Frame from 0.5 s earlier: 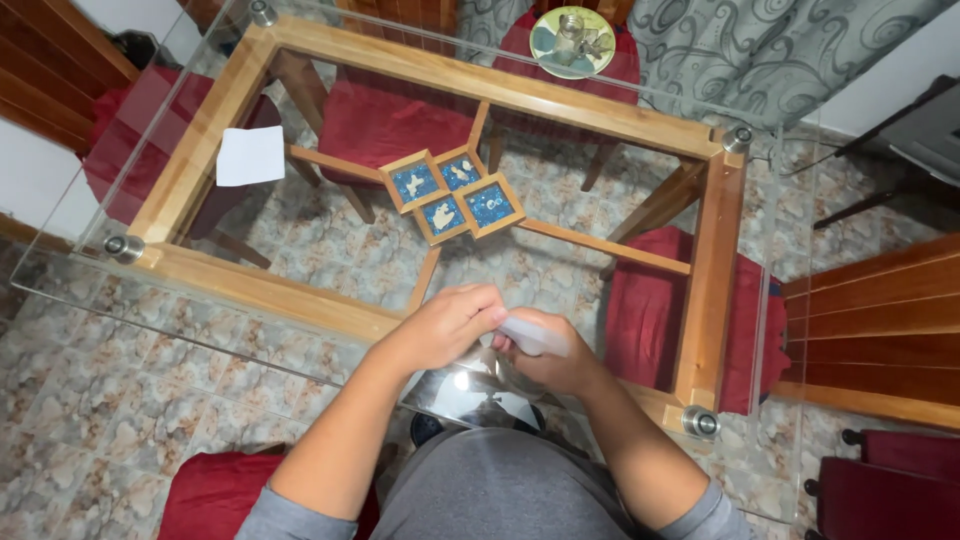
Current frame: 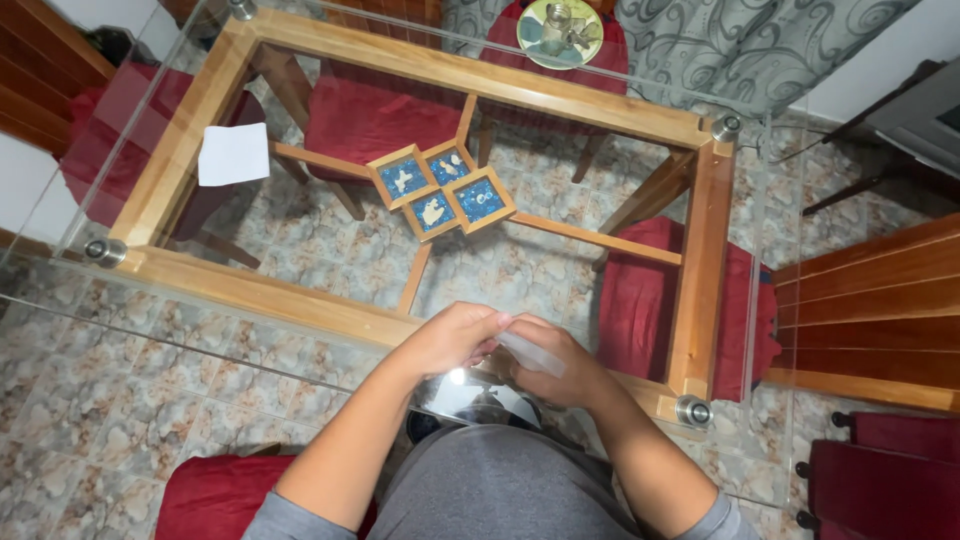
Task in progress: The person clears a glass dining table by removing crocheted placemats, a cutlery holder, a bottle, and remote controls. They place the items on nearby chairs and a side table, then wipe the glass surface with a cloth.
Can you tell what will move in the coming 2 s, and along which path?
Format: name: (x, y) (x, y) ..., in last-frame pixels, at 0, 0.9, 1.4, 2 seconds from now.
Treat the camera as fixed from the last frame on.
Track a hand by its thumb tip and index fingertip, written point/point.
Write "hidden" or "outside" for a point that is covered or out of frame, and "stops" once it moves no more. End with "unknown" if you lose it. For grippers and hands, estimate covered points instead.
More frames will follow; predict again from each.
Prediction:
clear spray bottle with white nozzle: (528, 360) (530, 285) (365, 228) (309, 222)
white cloth: (234, 154) (234, 154) (231, 146) (127, 207)
left hand: (506, 315)/(488, 344) (354, 304)/(347, 323) (237, 166)/(197, 146) (211, 196)/(197, 216)
right hand: (507, 371)/(501, 350) (513, 252)/(511, 245) (350, 192)/(351, 184) (308, 199)/(302, 159)

